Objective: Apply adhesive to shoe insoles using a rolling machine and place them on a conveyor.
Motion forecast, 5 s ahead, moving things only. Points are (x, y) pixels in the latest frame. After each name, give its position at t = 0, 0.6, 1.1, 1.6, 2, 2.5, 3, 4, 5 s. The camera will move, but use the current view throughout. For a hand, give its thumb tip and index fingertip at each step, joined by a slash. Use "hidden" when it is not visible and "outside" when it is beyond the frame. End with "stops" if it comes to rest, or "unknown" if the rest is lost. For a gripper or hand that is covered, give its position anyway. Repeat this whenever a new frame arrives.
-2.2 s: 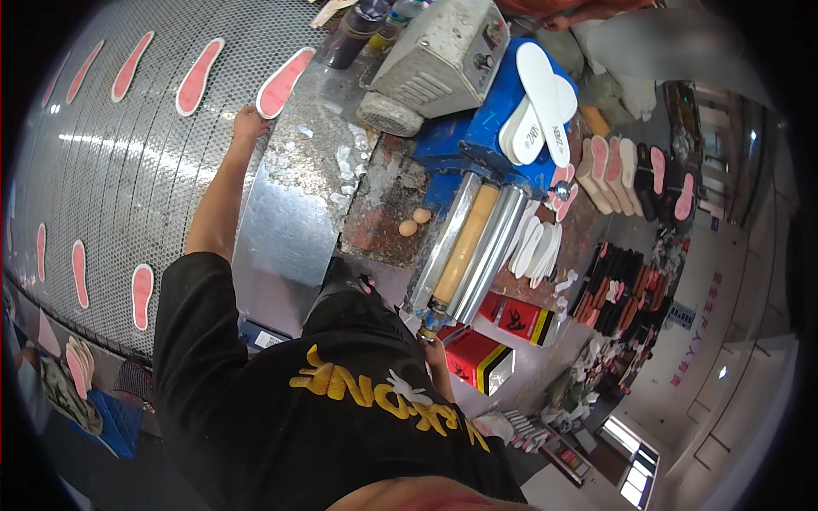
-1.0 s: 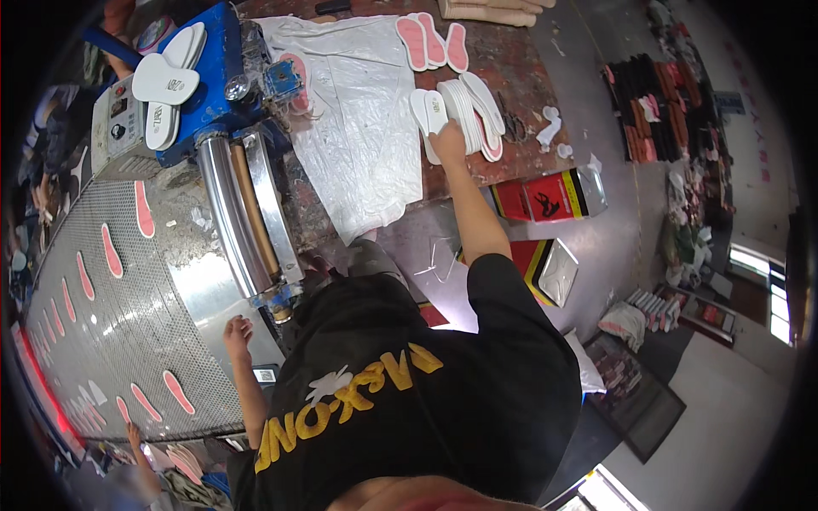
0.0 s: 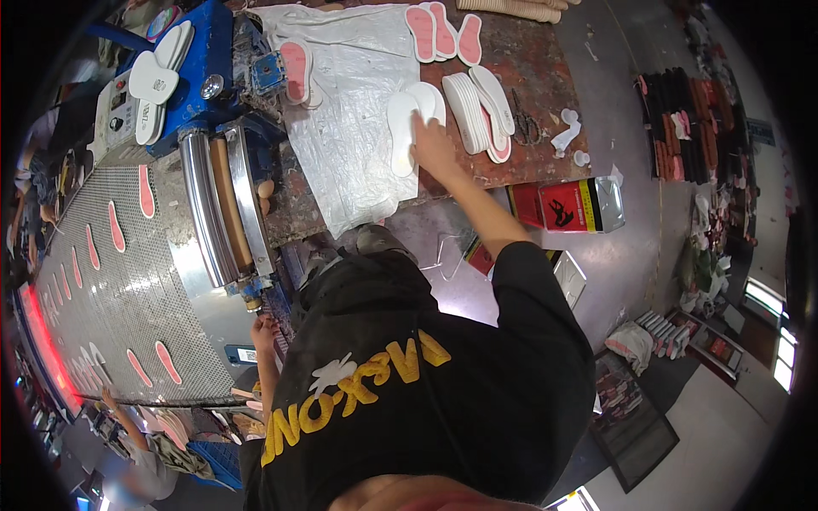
white and pink insole: (419, 112) (423, 110) (419, 103) (425, 109) (368, 116) (350, 131) (225, 217) (162, 280) (171, 359)
left hand: (267, 316)/(270, 317) (268, 324)/(269, 324) (261, 324)/(263, 322) (264, 322)/(266, 321) (264, 320)/(267, 317) (223, 279)/(221, 273) (210, 260)/(192, 211) (180, 284)/(176, 262) (201, 348)/(204, 341)
right hand: (411, 144)/(417, 115) (403, 129)/(443, 115) (413, 125)/(445, 107) (415, 141)/(440, 128) (373, 147)/(398, 127) (375, 151)/(394, 125) (275, 209)/(259, 183) (393, 256)/(393, 256) (389, 142)/(389, 135)

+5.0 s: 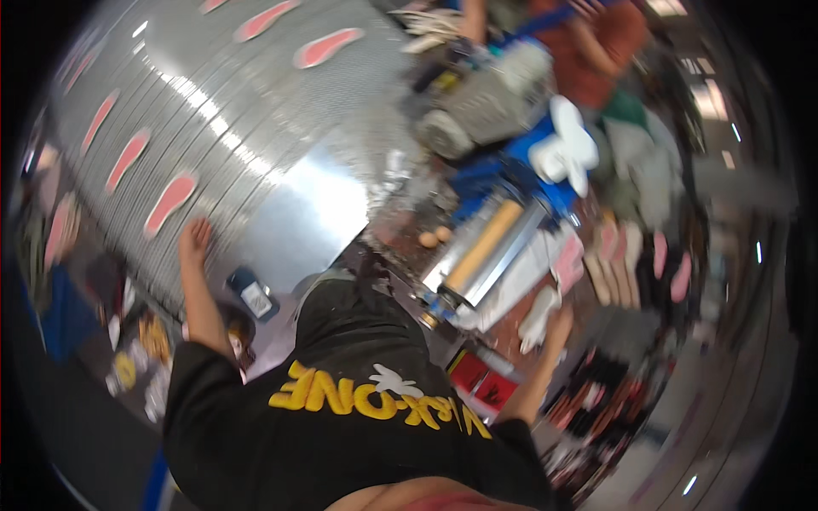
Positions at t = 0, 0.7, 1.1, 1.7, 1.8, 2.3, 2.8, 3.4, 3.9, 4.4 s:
white and pink insole: (574, 143) (600, 160) (524, 284) (462, 221) (452, 212) (316, 110) (292, 133) (361, 81) (350, 63) (350, 63)
left hand: (194, 222)/(200, 218) (339, 237)/(342, 231) (423, 227)/(438, 205) (421, 205)/(461, 192) (406, 193)/(444, 177) (272, 119)/(306, 125) (261, 134)/(262, 135) (331, 76)/(333, 76) (321, 91)/(322, 92) (319, 214)/(321, 212)
right hand: (536, 311)/(535, 306) (614, 206)/(609, 202) (550, 305)/(546, 297) (497, 288)/(496, 278) (487, 297)/(482, 291) (428, 330)/(425, 335) (428, 346)/(423, 347) (411, 369)/(407, 369) (439, 353)/(438, 355) (482, 293)/(496, 297)

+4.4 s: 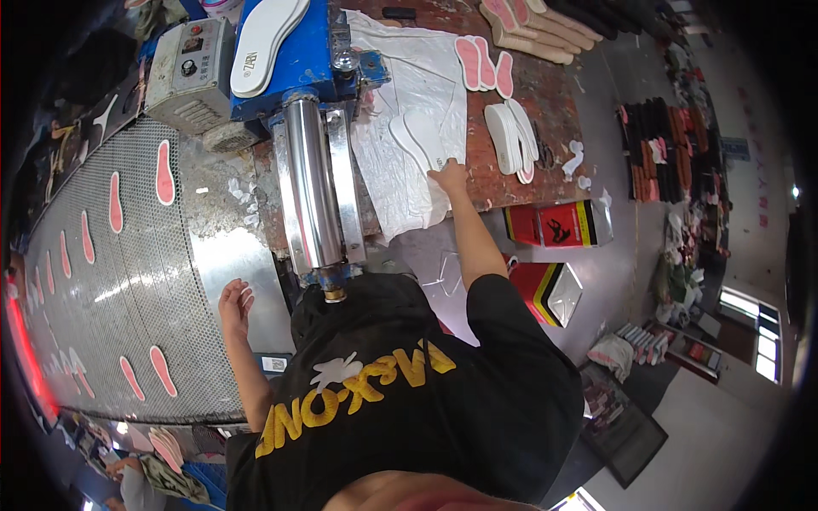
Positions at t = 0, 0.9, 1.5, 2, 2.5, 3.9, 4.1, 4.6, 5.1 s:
white and pink insole: (423, 138) (332, 200) (201, 261) (207, 299) (176, 369) stops
white and pink insole: (267, 41) (267, 41) (267, 41) (267, 41) (267, 41) (382, 78) (415, 154) (261, 207) (200, 236)
left hand: (237, 284)/(238, 279) (286, 230)/(282, 173) (242, 260)/(222, 229) (216, 282)/(216, 269) (213, 371)/(213, 364) (267, 278)/(265, 280) (259, 244)/(254, 233) (262, 228)/(260, 178) (208, 257)/(219, 231)
right hand: (431, 174)/(450, 163) (374, 202)/(364, 154) (423, 221)/(421, 214) (429, 239)/(426, 241) (415, 238)/(412, 237) (453, 106)/(448, 73) (470, 163)/(465, 138) (393, 190)/(387, 176) (428, 239)/(427, 242)

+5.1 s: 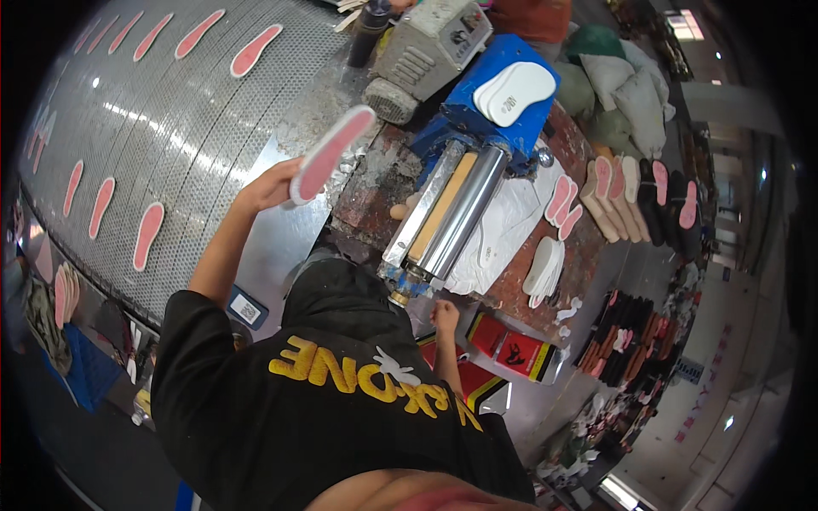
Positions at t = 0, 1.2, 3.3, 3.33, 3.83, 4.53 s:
white and pink insole: (332, 153) (300, 82) (290, 54) stops
white and pink insole: (492, 234) hidden (523, 253) (526, 255) (479, 233) (317, 149)
left hand: (303, 173)/(325, 161) (276, 78)/(283, 85) (332, 225)/(335, 215) (338, 218)/(340, 207) (413, 221)/(445, 183) (327, 187)/(327, 149)
right hand: (439, 299)/(436, 301) (409, 343)/(408, 343) (513, 274)/(527, 268) (517, 277)/(531, 269) (485, 257)/(501, 230) (424, 291)/(424, 294)

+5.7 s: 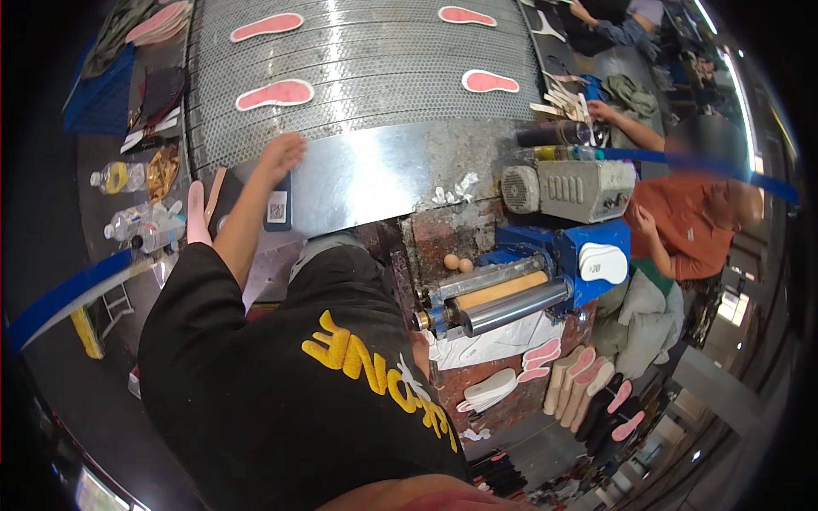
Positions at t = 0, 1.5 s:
white and pink insole: (603, 262) (607, 287)
left hand: (295, 137)/(300, 137) (349, 201)/(348, 188)
right hand: (413, 331)/(408, 332) (583, 311)/(595, 311)

